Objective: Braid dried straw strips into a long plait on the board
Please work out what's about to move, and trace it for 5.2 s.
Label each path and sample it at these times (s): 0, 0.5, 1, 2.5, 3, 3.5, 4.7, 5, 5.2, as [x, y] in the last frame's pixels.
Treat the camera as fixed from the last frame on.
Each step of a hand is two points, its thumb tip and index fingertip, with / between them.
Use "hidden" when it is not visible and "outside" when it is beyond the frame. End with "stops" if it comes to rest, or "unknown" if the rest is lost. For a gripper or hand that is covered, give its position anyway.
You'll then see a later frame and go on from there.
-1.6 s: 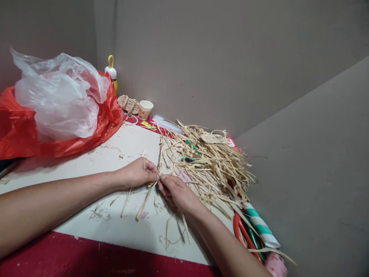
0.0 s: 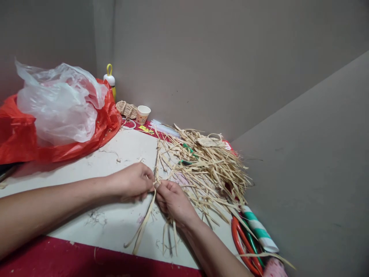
left hand: [151, 186]/[154, 186] [154, 185]/[152, 194] [159, 183]/[153, 193] [159, 185]/[155, 190] [159, 184]/[155, 191] [153, 191]/[151, 201] [151, 184]/[154, 185] [155, 189]/[153, 197] [155, 189]/[151, 198]
right hand: [154, 182]/[160, 194] [154, 181]/[159, 192] [156, 182]/[154, 194] [153, 195]/[153, 216] [158, 179]/[158, 191] [155, 183]/[158, 196] [154, 187]/[158, 196] stops

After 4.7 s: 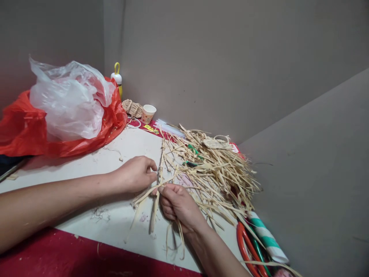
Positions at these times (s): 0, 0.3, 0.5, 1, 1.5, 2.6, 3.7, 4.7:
left hand: [155, 182]/[158, 183] [159, 188]/[157, 196] [159, 188]/[155, 197] [161, 189]/[156, 195] [159, 188]/[153, 195] [169, 188]/[161, 192] [160, 197]/[163, 193] [160, 225]/[154, 224]
right hand: [158, 186]/[162, 196] [159, 185]/[164, 197] [158, 186]/[161, 198] [159, 189]/[161, 201] [164, 194]/[172, 209] [174, 189]/[177, 202] [162, 188]/[171, 203] [162, 190]/[160, 198]

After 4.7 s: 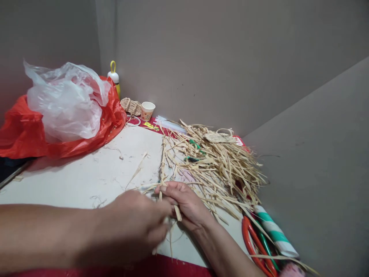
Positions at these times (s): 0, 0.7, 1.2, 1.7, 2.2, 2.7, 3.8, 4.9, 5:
left hand: [158, 220]/[152, 219] [158, 185]/[157, 191] [159, 189]/[154, 194] [160, 188]/[154, 193] [160, 188]/[157, 196] [162, 188]/[156, 192] [162, 185]/[157, 189] [162, 186]/[158, 192] [159, 188]/[157, 194]
right hand: [161, 187]/[159, 194] [159, 189]/[159, 198] [157, 192]/[166, 201] [162, 190]/[170, 203] [157, 190]/[157, 204] [150, 211]/[157, 225] [195, 190]/[198, 197] [159, 183]/[165, 199] [159, 183]/[167, 198]

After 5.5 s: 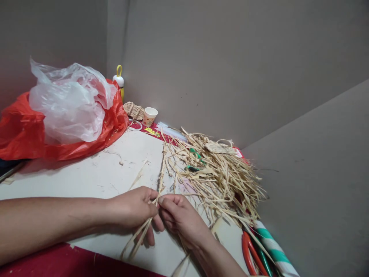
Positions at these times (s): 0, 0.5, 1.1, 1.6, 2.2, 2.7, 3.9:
braided straw plait: [160, 190] [160, 191] [161, 191] [161, 191] [160, 197] [161, 197] [160, 194]
thin dried straw strip: hidden hidden hidden hidden hidden [298, 180] [127, 158]
left hand: [163, 216]/[166, 215] [159, 223]/[164, 221] [154, 199]/[159, 201] [142, 181]/[146, 183] [206, 164]/[211, 168] [254, 164]/[251, 169] [138, 151]/[141, 151]
right hand: [158, 197]/[163, 213] [156, 201]/[158, 215] [159, 201]/[159, 212] [160, 203]/[160, 214] [158, 206]/[157, 214] [159, 207]/[157, 214] [157, 205]/[157, 215]

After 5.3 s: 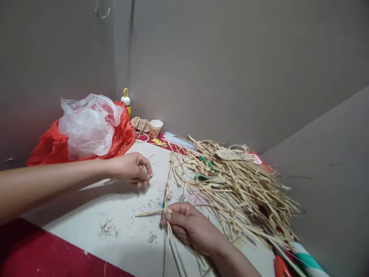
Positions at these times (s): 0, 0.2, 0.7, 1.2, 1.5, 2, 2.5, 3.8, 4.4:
wide dried straw strip: [118, 179] [124, 210] [126, 219] [134, 214] [132, 218] [133, 218] [136, 229] [138, 228] [137, 231]
left hand: [151, 179]/[149, 180] [157, 203]/[153, 206] [155, 211]/[153, 213] [151, 213]/[151, 213] [165, 211]/[159, 211] [168, 212]/[164, 210] [166, 215]/[164, 210] [168, 208]/[159, 216] [168, 208]/[157, 218]
right hand: [164, 213]/[164, 226] [164, 212]/[164, 225] [166, 212]/[166, 224] [166, 212]/[165, 224] [166, 211]/[166, 223] [167, 212]/[166, 223] [166, 212]/[167, 223] [171, 213]/[176, 231] [161, 223]/[166, 243]

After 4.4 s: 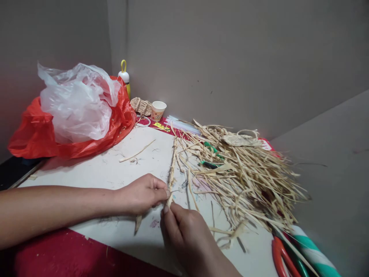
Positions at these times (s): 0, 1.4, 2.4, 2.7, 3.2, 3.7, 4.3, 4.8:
braided straw plait: [171, 189] [170, 185] [166, 190] [167, 194] [166, 196] [168, 194] stops
wide dried straw strip: [139, 220] [136, 227] [122, 242] [129, 258] [157, 248] [167, 244] [169, 245] [171, 252]
left hand: [172, 196]/[160, 206] [169, 196]/[168, 211] [161, 207]/[159, 217] [168, 212]/[171, 217] [165, 210]/[167, 213] [165, 203]/[163, 213] [169, 203]/[161, 209] [168, 203]/[167, 214]
right hand: [163, 210]/[168, 228] [171, 190]/[168, 210] [164, 197]/[177, 220] [164, 199]/[177, 218] [163, 201]/[167, 214] [165, 202]/[165, 215] [165, 205]/[175, 225] [167, 207]/[168, 227]

